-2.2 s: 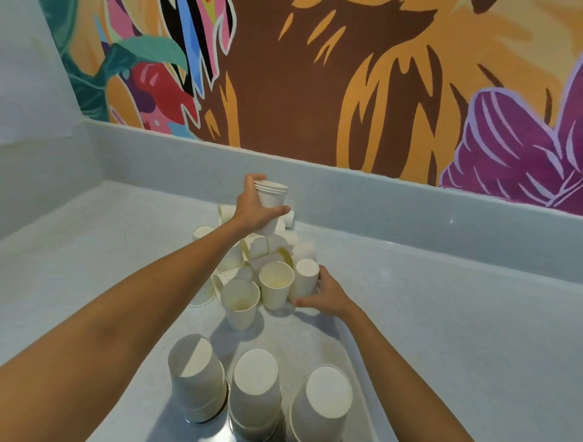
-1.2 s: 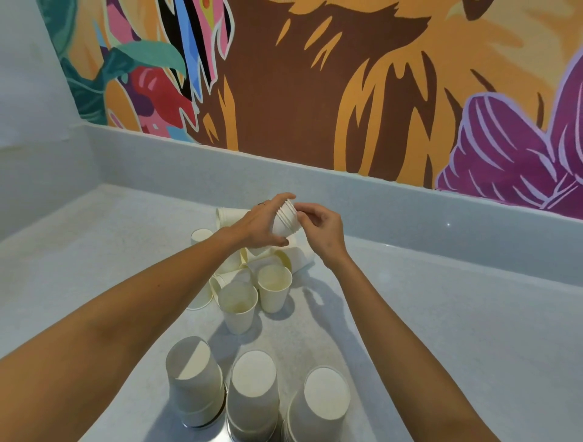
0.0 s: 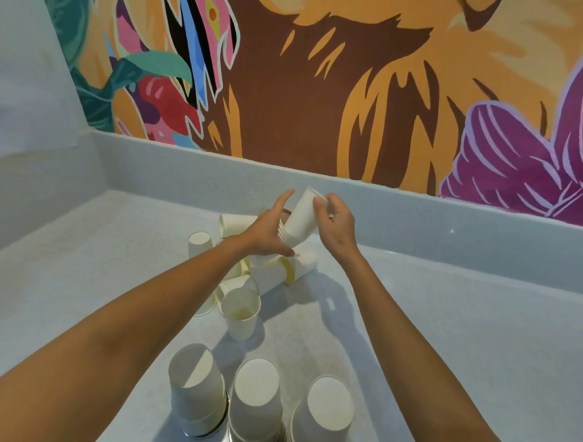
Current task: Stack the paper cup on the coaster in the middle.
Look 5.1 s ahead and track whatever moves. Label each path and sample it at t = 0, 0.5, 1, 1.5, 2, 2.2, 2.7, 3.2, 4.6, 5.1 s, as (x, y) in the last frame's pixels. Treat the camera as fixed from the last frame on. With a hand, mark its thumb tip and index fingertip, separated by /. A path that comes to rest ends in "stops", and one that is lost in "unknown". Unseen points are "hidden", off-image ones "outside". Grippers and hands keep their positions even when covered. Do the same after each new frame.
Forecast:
stack of white paper cups: (275, 244) (277, 230) (277, 231) (289, 234) (303, 234) (306, 236) (318, 229) (279, 250) (199, 359) (198, 362)
left hand: (300, 252)/(293, 191) (297, 226)/(280, 203) (286, 209)/(260, 205) (300, 218)/(284, 211) (297, 219)/(292, 227) (294, 220)/(287, 234) (296, 238)/(305, 242) (283, 260)/(295, 217) (194, 314)/(212, 304) (180, 308)/(204, 341)
right hand: (316, 196)/(317, 203) (327, 214)/(325, 214) (297, 292)/(305, 266) (285, 253)/(300, 219) (309, 225)/(330, 222) (305, 233)/(339, 218) (288, 248)/(318, 215) (235, 282)/(281, 234) (170, 352)/(207, 312) (176, 368)/(195, 340)

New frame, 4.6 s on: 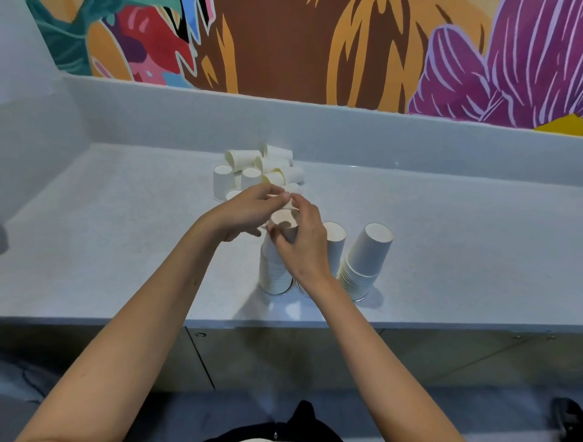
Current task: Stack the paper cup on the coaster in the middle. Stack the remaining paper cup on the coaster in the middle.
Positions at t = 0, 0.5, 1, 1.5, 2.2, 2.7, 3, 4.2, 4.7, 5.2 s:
stack of white paper cups: (283, 233) (281, 237) (280, 238) (279, 238) (253, 234) stops
paper cup stack on coaster: (275, 270) (275, 270) (275, 270) (276, 271) (254, 266) (253, 267) (255, 265) (253, 271) stops
paper cup stack on coaster: (365, 262) (365, 262) (365, 260) (361, 258) (342, 251) (342, 252) (347, 253) (344, 261) stops
left hand: (289, 193)/(287, 194) (264, 200)/(271, 232) (257, 254)/(262, 249) (293, 291)/(268, 248) (276, 284)/(254, 255) (264, 288)/(243, 253) (266, 286)/(245, 253) (231, 222)/(238, 213) (265, 166)/(266, 162) (269, 178)/(272, 166)
right hand: (274, 223)/(292, 194) (293, 221)/(295, 207) (332, 280)/(386, 246) (330, 288)/(369, 254) (312, 280)/(346, 248) (315, 284)/(337, 262) (319, 283)/(341, 264) (360, 249)/(360, 249) (327, 198)/(325, 193) (298, 166)/(306, 159)

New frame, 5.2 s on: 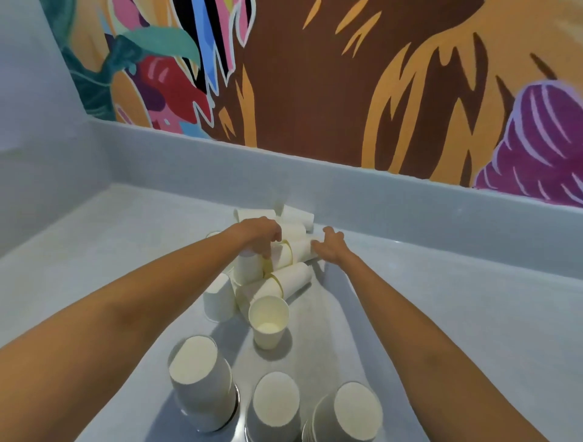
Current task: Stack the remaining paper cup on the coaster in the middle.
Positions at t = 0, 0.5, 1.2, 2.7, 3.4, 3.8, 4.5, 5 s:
white paper cup: (297, 217) (297, 217) (297, 217) (297, 217) (306, 223) (330, 191) (317, 252) (310, 250)
left hand: (269, 255)/(279, 238) (297, 258)/(296, 236) (273, 235)/(267, 233) (281, 223)/(279, 218) (304, 224)/(301, 217) (312, 192)/(314, 188) (317, 226)/(298, 241) (308, 235)/(301, 251)
right hand: (312, 241)/(326, 231) (308, 238)/(324, 238) (309, 229)/(324, 221) (305, 244)/(310, 225) (309, 235)/(320, 221) (330, 198)/(345, 196) (324, 237)/(326, 233) (322, 239)/(315, 245)

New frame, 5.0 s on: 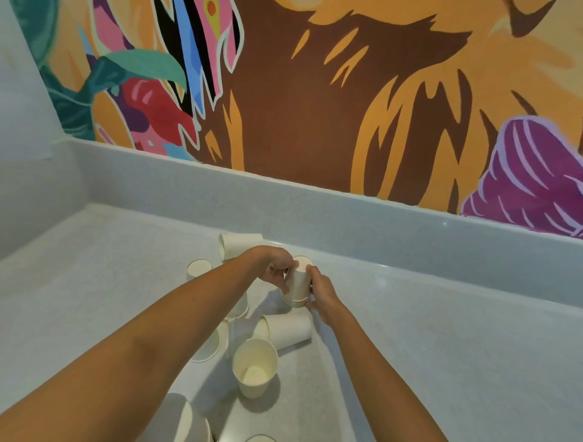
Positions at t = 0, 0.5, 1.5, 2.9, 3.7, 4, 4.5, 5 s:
white paper cup: (296, 298) (296, 298) (296, 298) (310, 292) outside outside outside outside
white paper cup: (240, 245) (245, 245) (316, 226) (316, 266) outside outside outside outside
left hand: (296, 263)/(288, 279) (255, 228)/(251, 230) (294, 241)/(303, 239) (345, 240)/(342, 220) outside/(337, 361) outside/(326, 388) outside/(325, 409) outside/(274, 421)
right hand: (311, 268)/(303, 273) (322, 269)/(313, 280) (298, 248)/(320, 231) (297, 305)/(315, 261) outside/(274, 377) outside/(272, 407) outside/(274, 427) outside/(266, 419)

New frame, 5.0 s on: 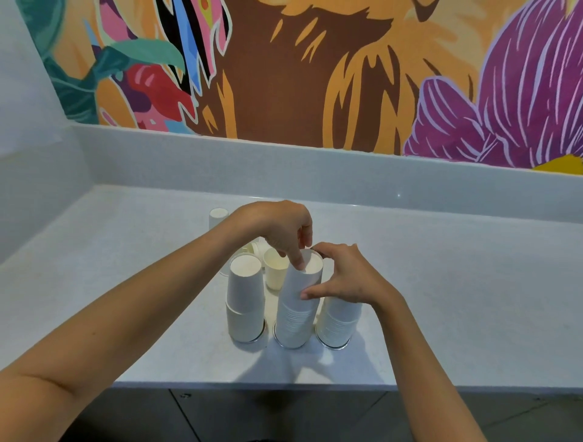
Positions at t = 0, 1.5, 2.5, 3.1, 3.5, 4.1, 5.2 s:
white paper cup: (283, 245) (283, 245) (294, 244) (305, 213) (315, 175) (269, 209) (245, 279)
left hand: (308, 268)/(310, 246) (258, 224)/(254, 213) (283, 237)/(276, 236) (287, 217)/(294, 205) (294, 184)/(302, 161) (264, 237)/(282, 212) (247, 345)/(256, 296)
right hand: (297, 292)/(303, 255) (347, 239)/(345, 221) (297, 243)/(302, 238) (307, 208)/(317, 199) (313, 170)/(325, 151) (255, 202)/(275, 168) (327, 242)/(352, 221)

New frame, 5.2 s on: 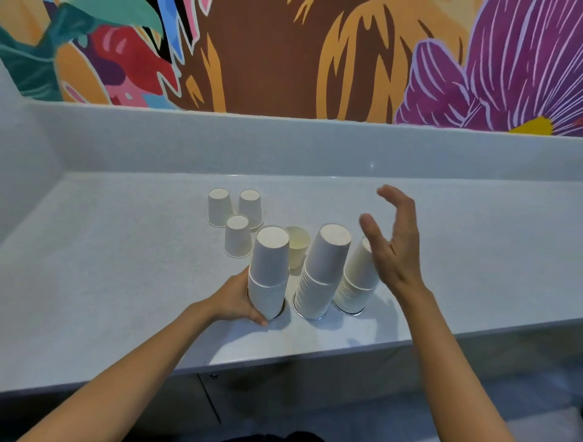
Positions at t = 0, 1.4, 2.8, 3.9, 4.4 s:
white paper cup: (296, 246) (296, 246) (309, 173) (390, 224) (374, 258)
white paper cup: (238, 236) (238, 236) (278, 185) hidden hidden
left hand: (276, 322)/(275, 274) (239, 254)/(248, 232) (277, 180)/(271, 186) (412, 224)/(399, 195) (386, 259)/(384, 228)
right hand: (364, 213)/(379, 190) (374, 269)/(366, 254) (325, 174)/(320, 176) (369, 244)/(378, 214) (351, 309)/(361, 262)

